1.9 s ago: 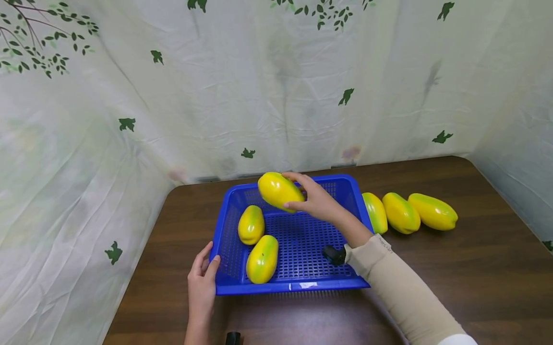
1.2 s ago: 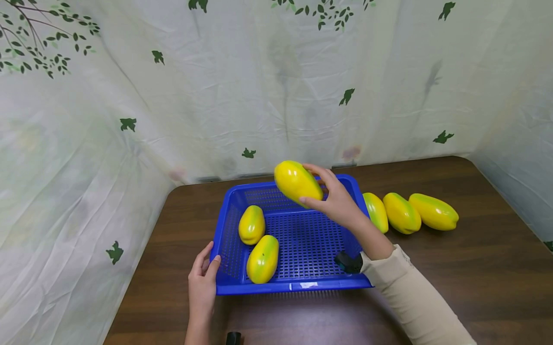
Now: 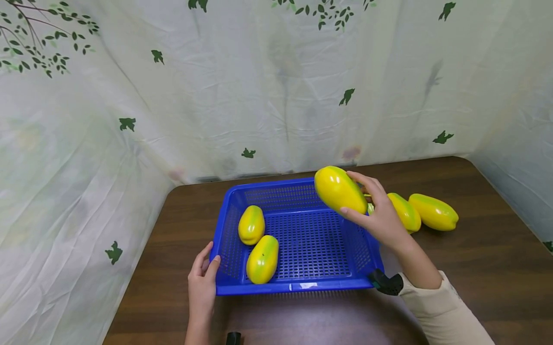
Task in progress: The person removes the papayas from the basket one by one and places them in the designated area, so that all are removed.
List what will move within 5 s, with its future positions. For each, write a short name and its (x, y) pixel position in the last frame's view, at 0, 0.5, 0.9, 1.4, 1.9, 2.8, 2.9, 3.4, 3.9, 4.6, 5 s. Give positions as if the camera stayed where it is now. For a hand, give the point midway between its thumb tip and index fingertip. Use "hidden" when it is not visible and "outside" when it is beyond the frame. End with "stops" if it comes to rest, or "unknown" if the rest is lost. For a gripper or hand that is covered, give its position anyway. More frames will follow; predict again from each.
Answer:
yellow-green papaya: (340, 191) (356, 197) (368, 208) (377, 222) (392, 236) (393, 261) stops
right hand: (337, 190) (357, 196) (368, 206) (380, 222) (395, 234) (388, 257) (387, 257) (390, 252) (393, 234) (362, 206) (331, 200)

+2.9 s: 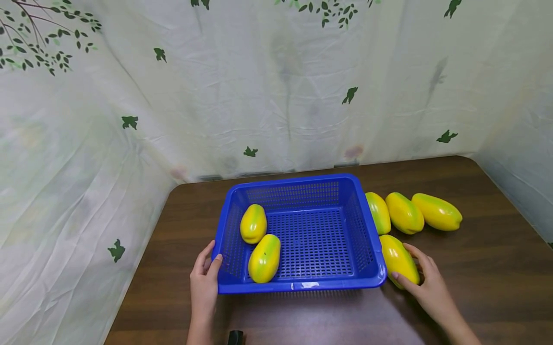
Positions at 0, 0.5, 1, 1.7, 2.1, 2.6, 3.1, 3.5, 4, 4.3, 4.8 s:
right hand: (390, 257) (393, 252) (396, 234) (365, 205) (334, 200) (297, 205) (277, 211) (265, 222) (258, 237) (255, 244) (258, 253)

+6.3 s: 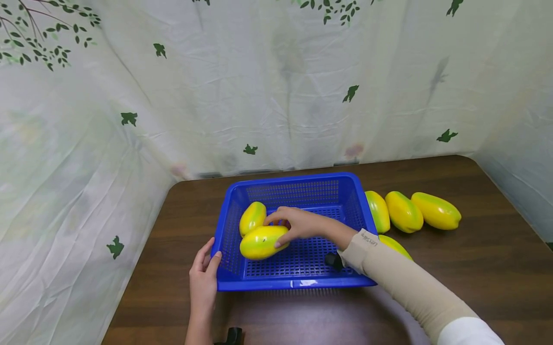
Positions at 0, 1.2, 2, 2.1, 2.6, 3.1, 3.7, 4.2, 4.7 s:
yellow-green papaya: (264, 242) (282, 210) (304, 200) (308, 198) (334, 197) (362, 201) (393, 218) (411, 235) (422, 242)
right hand: (261, 236) (280, 209) (305, 201) (309, 199) (336, 198) (364, 203) (395, 220) (411, 236) (422, 245)

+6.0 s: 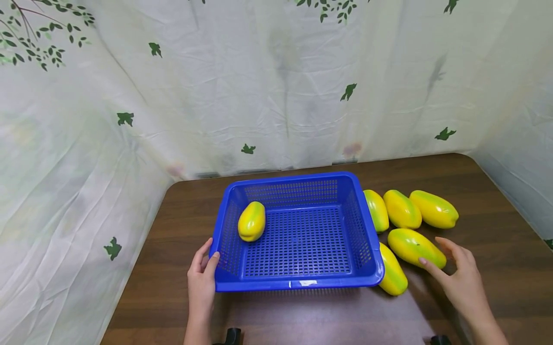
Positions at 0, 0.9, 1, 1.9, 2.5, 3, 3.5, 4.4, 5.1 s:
right hand: (420, 247) (412, 218) (408, 214) (347, 193) (298, 192) (268, 197) (255, 206) (243, 218) (238, 222)

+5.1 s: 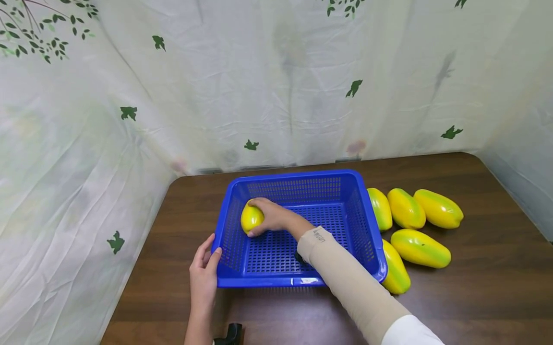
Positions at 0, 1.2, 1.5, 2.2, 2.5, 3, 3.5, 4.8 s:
yellow-green papaya: (252, 218) (258, 212) (259, 210) (268, 203) (274, 200) (294, 194) (316, 190) (379, 195)
right hand: (240, 218) (248, 211) (251, 210) (261, 204) (267, 201) (288, 194) (312, 192) (379, 199)

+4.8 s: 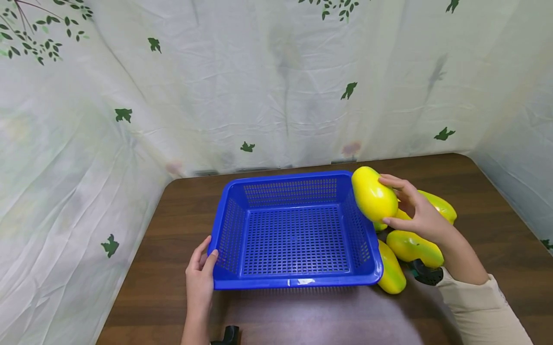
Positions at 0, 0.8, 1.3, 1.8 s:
yellow-green papaya: (374, 196) (418, 215) (443, 228) (448, 241)
right hand: (374, 199) (416, 219) (441, 230) (445, 243)

